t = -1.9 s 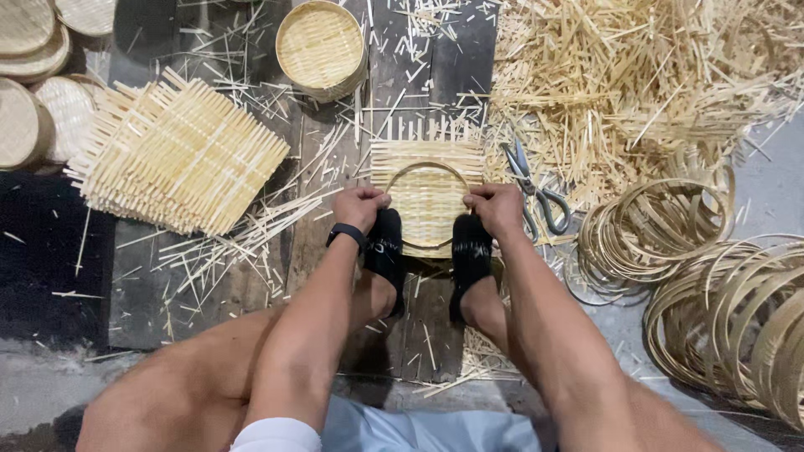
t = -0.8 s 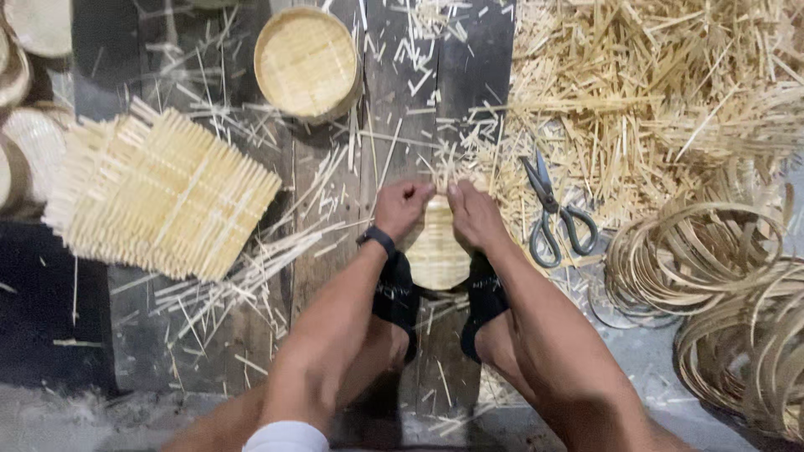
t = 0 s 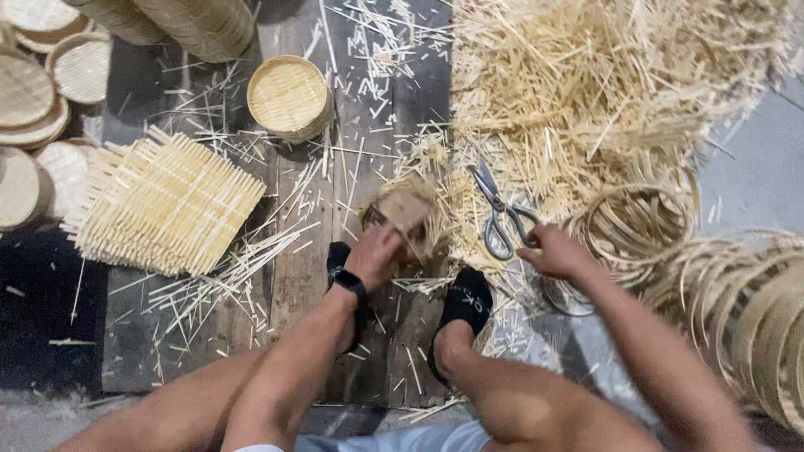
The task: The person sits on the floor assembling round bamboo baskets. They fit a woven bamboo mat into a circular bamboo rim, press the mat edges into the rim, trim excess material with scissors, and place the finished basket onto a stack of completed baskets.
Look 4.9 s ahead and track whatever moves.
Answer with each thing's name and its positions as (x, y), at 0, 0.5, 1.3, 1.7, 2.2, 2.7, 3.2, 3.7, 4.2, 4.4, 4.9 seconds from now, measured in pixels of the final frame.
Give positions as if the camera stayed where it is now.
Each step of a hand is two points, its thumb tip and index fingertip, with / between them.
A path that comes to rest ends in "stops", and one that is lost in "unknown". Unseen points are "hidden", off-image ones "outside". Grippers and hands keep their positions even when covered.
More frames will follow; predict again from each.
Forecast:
woven bamboo mat / round basket: (425, 223) (431, 207) (441, 246) (441, 251) (412, 203) (415, 206) (417, 198) (407, 203) (414, 202) (416, 202) (400, 203)
round wooden mold with block handle: (402, 216) (407, 221) (415, 228) (419, 232) (418, 230) (422, 233) (423, 235) (421, 232) (426, 233) (417, 232) (419, 235)
metal scissors: (500, 210) (504, 231) (472, 232) (475, 231) (466, 226) (467, 228) (469, 227) (474, 229) (468, 226) stops
left hand: (392, 259)/(405, 235) (422, 241)/(394, 194) (414, 253)/(403, 209) (406, 255)/(417, 213) (434, 245)/(396, 211) (431, 254)/(408, 211) (415, 266)/(416, 218) (440, 248)/(406, 208) (429, 257)/(411, 207) (424, 251)/(399, 204) (421, 258)/(423, 212)
right hand: (514, 251)/(527, 241) (503, 261)/(513, 249) (488, 241)/(501, 230) (486, 239)/(502, 231) (481, 241)/(500, 229) (484, 244)/(504, 232) (480, 239)/(499, 226) (483, 244)/(503, 230) (482, 242)/(507, 232) (485, 242)/(508, 240) (484, 239)/(504, 225)

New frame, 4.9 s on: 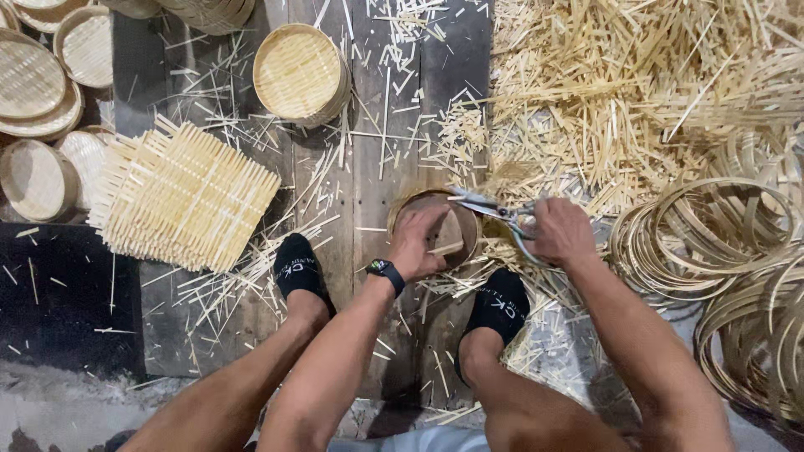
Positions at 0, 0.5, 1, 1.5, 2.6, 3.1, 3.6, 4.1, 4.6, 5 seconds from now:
woven bamboo mat / round basket: (421, 195) (432, 188) (431, 192) (427, 195) (447, 283) (442, 281) (443, 283) (440, 267) (433, 231) (403, 219)
round wooden mold with block handle: (442, 231) (443, 230) (435, 231) (433, 232) (442, 254) (440, 248) (442, 245) (442, 229) (474, 245) (490, 266)
metal scissors: (501, 212) (490, 213) (502, 217) (497, 220) (561, 185) stops
left hand: (444, 256)/(446, 205) (452, 255)/(432, 198) (444, 266)/(439, 207) (433, 269)/(454, 224) (447, 210)/(439, 205) (403, 202)/(400, 207) (405, 238)/(400, 237) (419, 247)/(421, 248) (407, 215)/(411, 226) (425, 242)/(414, 218)
right hand: (516, 232)/(541, 215) (510, 230)/(536, 217) (514, 229)/(532, 222) (523, 231)/(536, 222) (478, 239)/(483, 240) (506, 234)/(487, 247) (487, 244)/(484, 247) (477, 250)/(473, 254) (472, 252)/(476, 231) (512, 274)/(495, 250)

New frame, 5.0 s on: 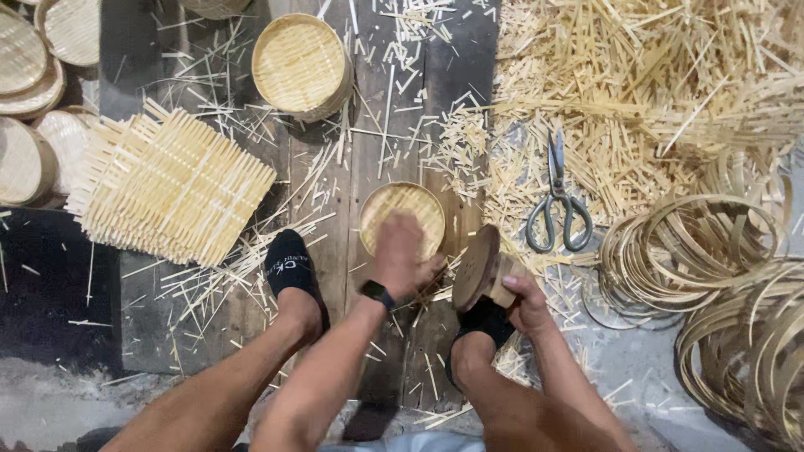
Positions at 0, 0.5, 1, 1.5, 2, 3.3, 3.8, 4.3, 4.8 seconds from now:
woven bamboo mat / round basket: (402, 220) (315, 61) (291, 50) (291, 58) stops
round wooden mold with block handle: (485, 270) (488, 275) (491, 275) (439, 227) (435, 215) hidden hidden hidden hidden
woven bamboo mat / round basket: (187, 187) (187, 187) (187, 187) (187, 187) (180, 166) (421, 232) stops
thin bamboo rim hoop: hidden hidden hidden hidden hidden hidden (723, 253) (722, 282) (472, 298)
left hand: (421, 244)/(411, 218) (320, 132)/(333, 112) (318, 117)/(323, 95) (404, 204)/(405, 198) (240, 198)/(228, 180) (367, 233)/(353, 216) (317, 223)/(309, 212) (473, 245)/(458, 209) (466, 213)/(471, 205)
right hand: (508, 279)/(491, 255) (513, 283)/(494, 267) (517, 281)/(499, 264) (485, 220)/(458, 224) (479, 241)/(470, 254) (542, 226)/(559, 218) (775, 270)/(778, 265) (753, 238)/(739, 234) (548, 288)/(515, 263)

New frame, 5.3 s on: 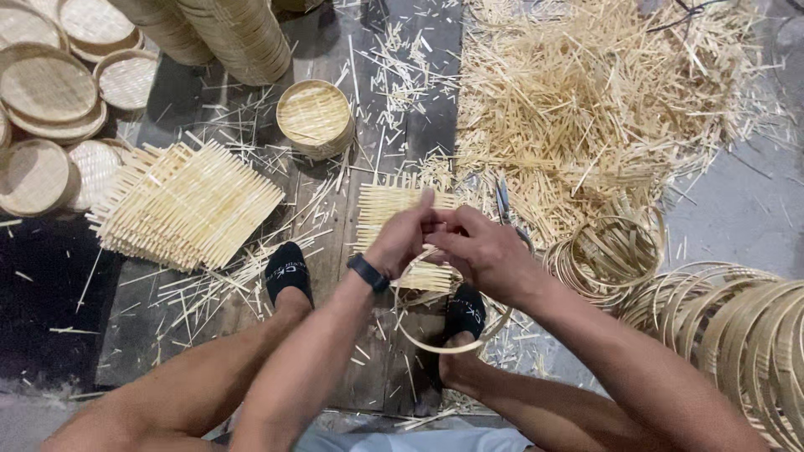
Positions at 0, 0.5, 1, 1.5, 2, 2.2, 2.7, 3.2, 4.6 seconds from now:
woven bamboo mat / round basket: (396, 220) (396, 220) (396, 220) (396, 220) (396, 220) (396, 220) (396, 220) (396, 220) (415, 238)
thin bamboo rim hoop: (452, 299) (444, 301) (413, 244) (407, 229) (404, 248) (402, 247) (392, 258) (383, 265) hidden
left hand: (424, 192)/(455, 224) (397, 192)/(409, 240) (386, 193)/(382, 212) (365, 211)/(362, 212) (369, 243)/(362, 236) (367, 241)/(362, 237) (360, 247)/(354, 245) (352, 250)/(345, 249) (399, 220)/(399, 220)
right hand: (434, 260)/(430, 243) (412, 245)/(411, 229) (457, 204)/(443, 223) (446, 229)/(449, 226) (439, 243)/(446, 238) (437, 241)/(442, 236) (430, 247)/(432, 244) (421, 258)/(428, 251) (399, 254)/(409, 238)

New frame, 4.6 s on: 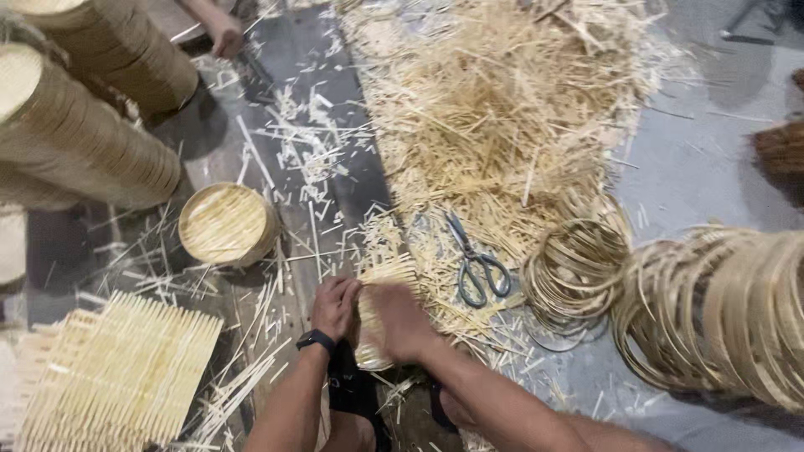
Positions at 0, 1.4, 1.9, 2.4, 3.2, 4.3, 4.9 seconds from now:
round wooden mold with block handle: hidden (358, 308) (374, 306) (376, 307) (377, 309) (381, 313) (386, 318)
metal scissors: (470, 256) (463, 249) (478, 272) (427, 291) (430, 286) (430, 289) (420, 290)
woven bamboo mat / round basket: (377, 314) (378, 288) (375, 267) (364, 275) (363, 273) (358, 283) (359, 290)
left hand: (356, 287)/(357, 285) (375, 338)/(353, 305) (391, 326)/(364, 285) (391, 334)/(360, 289) (385, 339)/(372, 288) (388, 340)/(393, 307) (386, 344)/(397, 317)
right hand: (368, 329)/(373, 305) (462, 284)/(482, 266) (472, 311)/(486, 300) (450, 310)/(463, 292) (447, 293)/(455, 280) (451, 296)/(458, 283) (443, 306)/(460, 287)

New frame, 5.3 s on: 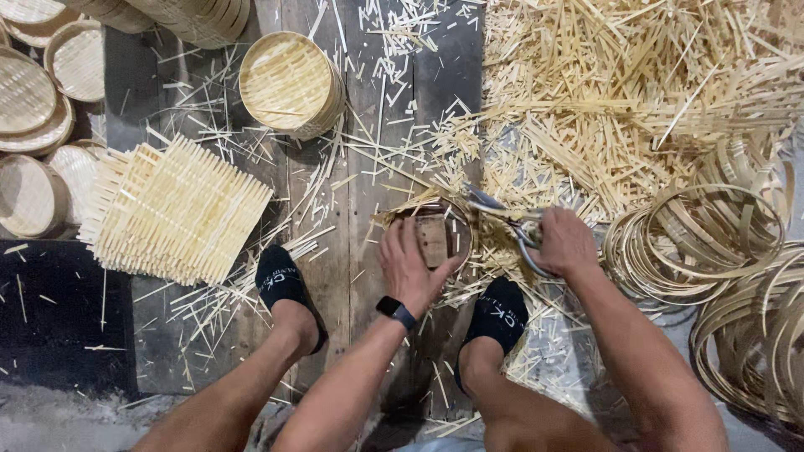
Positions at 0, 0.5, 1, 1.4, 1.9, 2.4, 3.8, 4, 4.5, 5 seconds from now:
round wooden mold with block handle: (433, 237) (442, 239) (443, 244) (440, 242) (437, 242) (435, 241) (444, 264) (444, 254) (436, 245) (436, 240)
metal scissors: (513, 222) (497, 224) (483, 219) (487, 220) (486, 223) (484, 221) (523, 223) stops
woven bamboo mat / round basket: (425, 203) (427, 201) (432, 206) (437, 204) (430, 203) (428, 205) (439, 299) (440, 293) (436, 284) (433, 279)
left hand: (454, 262)/(419, 215) (441, 261)/(433, 211) (432, 279)/(453, 225) (446, 270)/(430, 212) (443, 273)/(437, 213) (444, 282)/(458, 227) (436, 234)/(430, 222) (417, 222)/(415, 218) (406, 256)/(411, 253) (409, 260)/(410, 251)
right hand: (519, 242)/(547, 235) (514, 243)/(539, 229) (500, 239)/(528, 219) (507, 227)/(525, 215) (519, 246)/(527, 233) (521, 242)/(536, 229) (475, 247)/(479, 249) (480, 262)/(476, 266) (472, 256)/(476, 265) (480, 251)/(486, 252)

